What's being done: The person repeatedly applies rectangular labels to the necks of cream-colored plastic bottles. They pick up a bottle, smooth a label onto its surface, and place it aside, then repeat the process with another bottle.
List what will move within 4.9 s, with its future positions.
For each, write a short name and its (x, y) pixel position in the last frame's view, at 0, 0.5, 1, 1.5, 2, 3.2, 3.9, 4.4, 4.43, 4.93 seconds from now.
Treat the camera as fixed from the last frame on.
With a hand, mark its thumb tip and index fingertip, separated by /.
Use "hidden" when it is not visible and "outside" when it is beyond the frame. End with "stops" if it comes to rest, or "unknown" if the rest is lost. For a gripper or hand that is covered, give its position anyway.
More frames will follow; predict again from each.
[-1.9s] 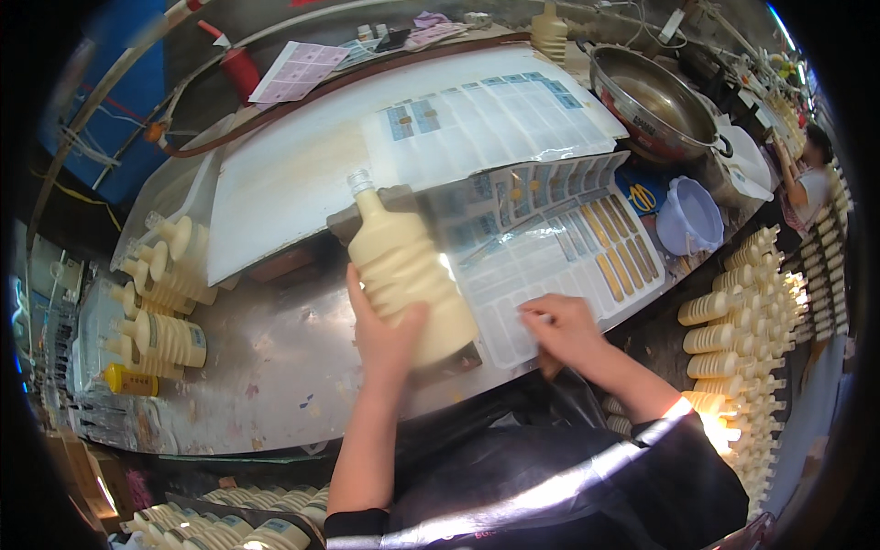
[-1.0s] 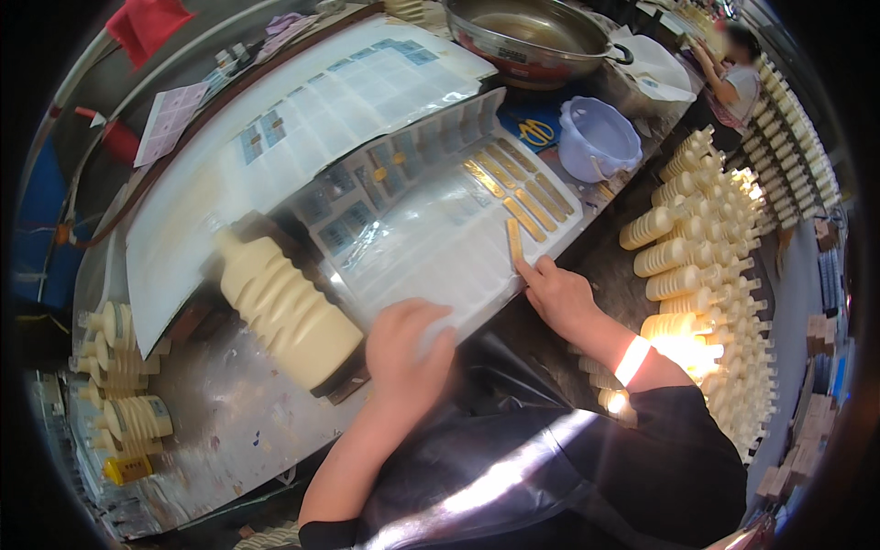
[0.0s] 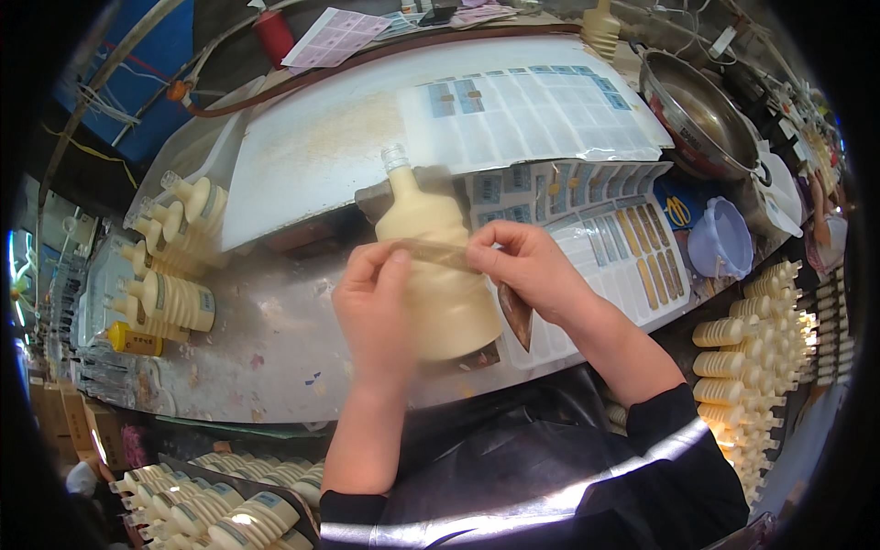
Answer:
gold strip label: (436, 253) (415, 220) (414, 217) stops
brown flat scraper: (517, 315) (489, 276) (482, 273) (492, 258) (483, 276) stops
left hand: (404, 252)/(411, 241) (381, 239)/(379, 243) (374, 245)/(375, 249) (356, 232)/(363, 220) (400, 226)/(384, 214) (402, 227)/(383, 216) (405, 225)/(386, 215) (406, 221)/(386, 215) stops
right hand: (467, 253)/(467, 256) (447, 215)/(459, 224) (438, 217)/(457, 225) (442, 203)/(449, 212) (435, 214)/(439, 208) (441, 204)/(437, 201) (430, 219)/(442, 209) (430, 219)/(444, 210) (431, 219)/(444, 210) (433, 213)/(443, 210)

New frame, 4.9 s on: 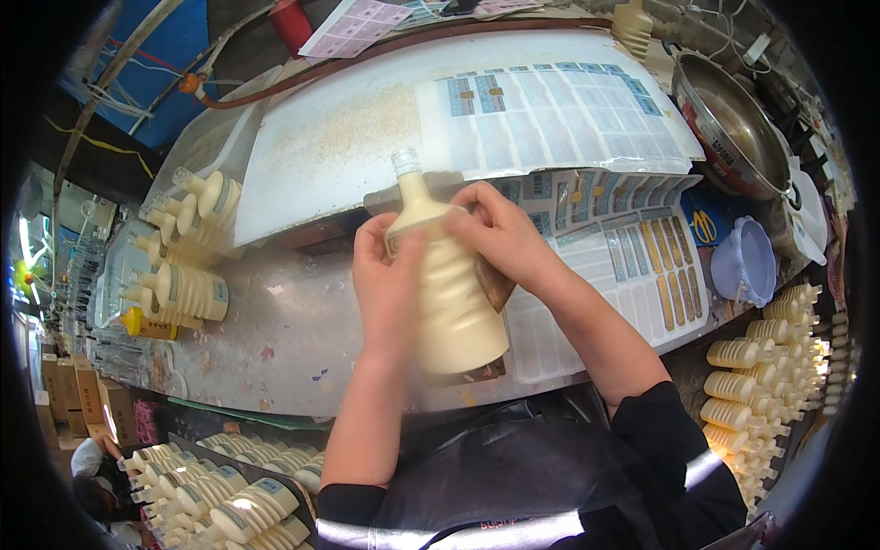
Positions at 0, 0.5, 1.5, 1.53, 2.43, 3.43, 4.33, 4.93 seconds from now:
brown flat scraper: (496, 285) (493, 285) (496, 290) (496, 290) (484, 226) (487, 279) (494, 273) (489, 280)
left hand: (411, 225)/(398, 219) (401, 219)/(396, 220) (408, 223)/(394, 219) (408, 223)/(394, 219) (393, 225)/(400, 218) (394, 229)/(416, 217) (380, 223)/(422, 212) (380, 230)/(414, 214)
right hand: (445, 220)/(457, 215) (445, 218)/(457, 217) (440, 241)/(457, 211) (440, 241)/(457, 211) (488, 214)/(495, 192) (444, 219)/(457, 206) stops

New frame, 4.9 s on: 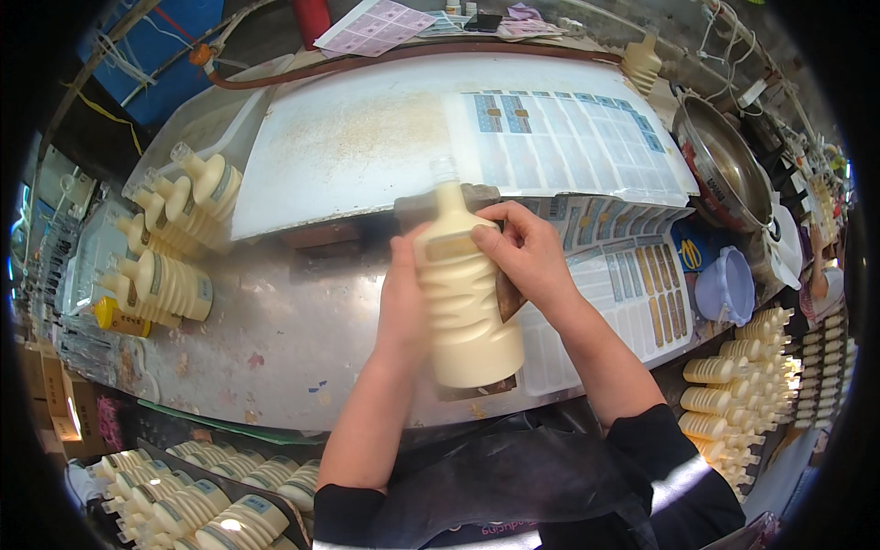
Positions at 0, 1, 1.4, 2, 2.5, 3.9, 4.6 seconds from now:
brown flat scraper: (510, 294) (498, 211) (525, 230) hidden hidden (503, 199) (449, 188)
left hand: (405, 236)/(436, 224) (405, 223)/(443, 224) (418, 233)/(438, 227) (384, 236)/(435, 217) (376, 242)/(438, 215) (405, 238)/(430, 227) (384, 242)/(438, 223)
right hand: (474, 234)/(482, 222) (498, 208)/(494, 189) (525, 234)/(533, 203) (457, 299)/(442, 274) (455, 315)/(433, 300) (511, 203)/(516, 170) (461, 203)/(460, 167)

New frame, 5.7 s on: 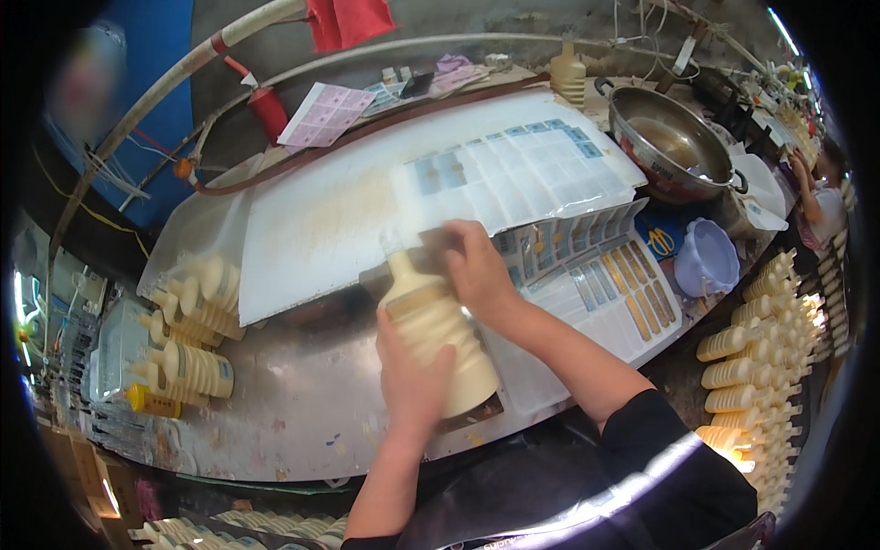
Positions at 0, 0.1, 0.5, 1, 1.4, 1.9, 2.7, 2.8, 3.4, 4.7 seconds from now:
blue label with gold emblem: (451, 169) (451, 169) (451, 169) (451, 169) (452, 168) (477, 206) (449, 384) (450, 384) (451, 377) (455, 378)
brown flat scraper: (439, 249) (434, 242) (441, 245) (449, 248) (475, 226) hidden hidden hidden (519, 412) (520, 411)
left hand: (446, 348)/(378, 309) (446, 348)/(380, 309) (457, 343)/(407, 308) (449, 353)/(381, 307) (443, 361)/(386, 318) (443, 374)/(391, 337) (434, 378)/(401, 353) (437, 381)/(402, 353) (429, 377)/(401, 352) (431, 384)/(403, 355)
right hand: (453, 254)/(450, 222) (448, 248)/(447, 217) (367, 275)/(370, 273) (457, 251)/(457, 218) (473, 189)/(467, 191) (498, 247)/(491, 229) (505, 385)/(493, 384) (507, 379)/(492, 382) (471, 374)/(472, 358) (477, 367)/(472, 354)

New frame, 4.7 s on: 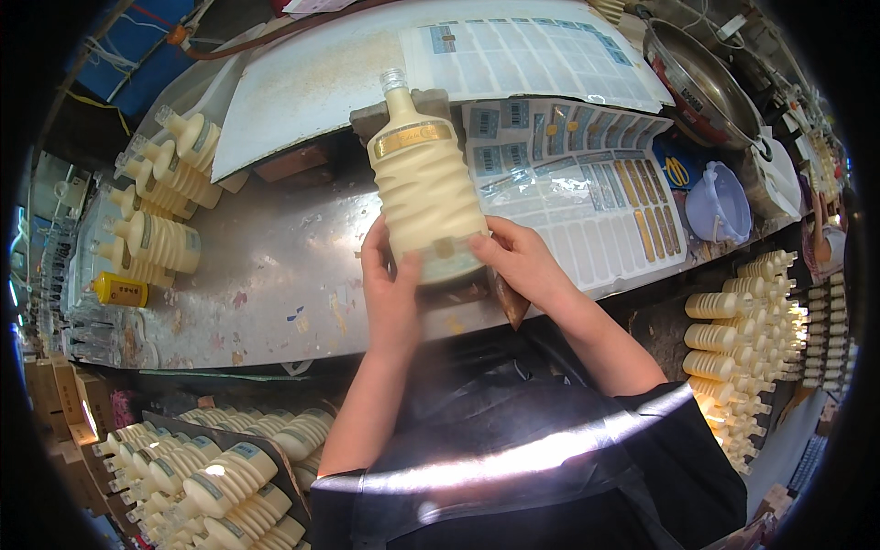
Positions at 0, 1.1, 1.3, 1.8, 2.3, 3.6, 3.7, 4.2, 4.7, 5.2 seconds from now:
brown flat scraper: (512, 301) (509, 305) (511, 304) (510, 303) (518, 294) (528, 283) (530, 286) (515, 306) (507, 304) (474, 236)
left hand: (415, 249)/(388, 217) (416, 256)/(388, 229) (418, 256)/(388, 229) (416, 255)/(389, 229) (388, 261)/(383, 232) (451, 273)/(397, 228) (442, 271)/(395, 228) (419, 273)/(386, 232) (391, 248)/(382, 225) (430, 264)/(378, 224)
right hand: (470, 238)/(465, 228) (473, 241)/(463, 227) (473, 242)/(463, 228) (472, 241)/(462, 227) (488, 227)/(467, 223) (502, 217)/(480, 220) (505, 225)/(483, 222) (483, 238)/(469, 213) (473, 240)/(465, 216) (479, 241)/(473, 212)

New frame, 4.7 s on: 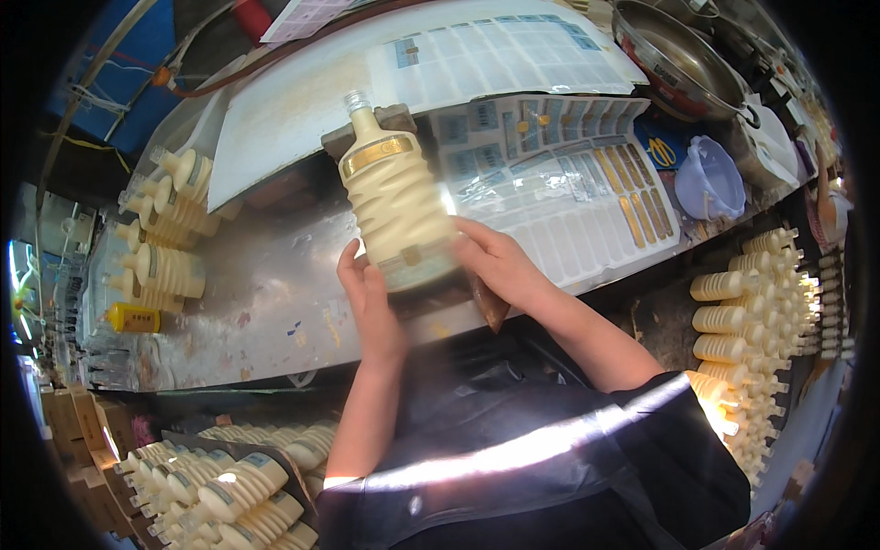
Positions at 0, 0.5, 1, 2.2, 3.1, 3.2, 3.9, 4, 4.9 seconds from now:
blue label with gold emblem: (411, 256) (410, 257) (415, 257) (428, 251) (429, 252) (425, 252) (424, 252) stops
brown flat scraper: (491, 304) (444, 242) (450, 266) hidden (448, 244) (445, 251) (464, 270) (432, 281) (468, 253)
left hand: (373, 260)/(365, 239) (410, 272)/(361, 238) (363, 267)/(365, 238) (426, 277)/(380, 238) (432, 281)/(380, 240) (432, 282)/(380, 240) (396, 257)/(370, 234) (387, 258)/(370, 234) (383, 253)/(367, 227)
right hand: (450, 245)/(444, 222) (449, 246)/(440, 218) (448, 268)/(442, 243) (445, 290)/(429, 270) (447, 251)/(451, 232) (445, 254)/(451, 236) (464, 254)/(471, 234) (435, 267)/(441, 246) (473, 234)/(476, 220)

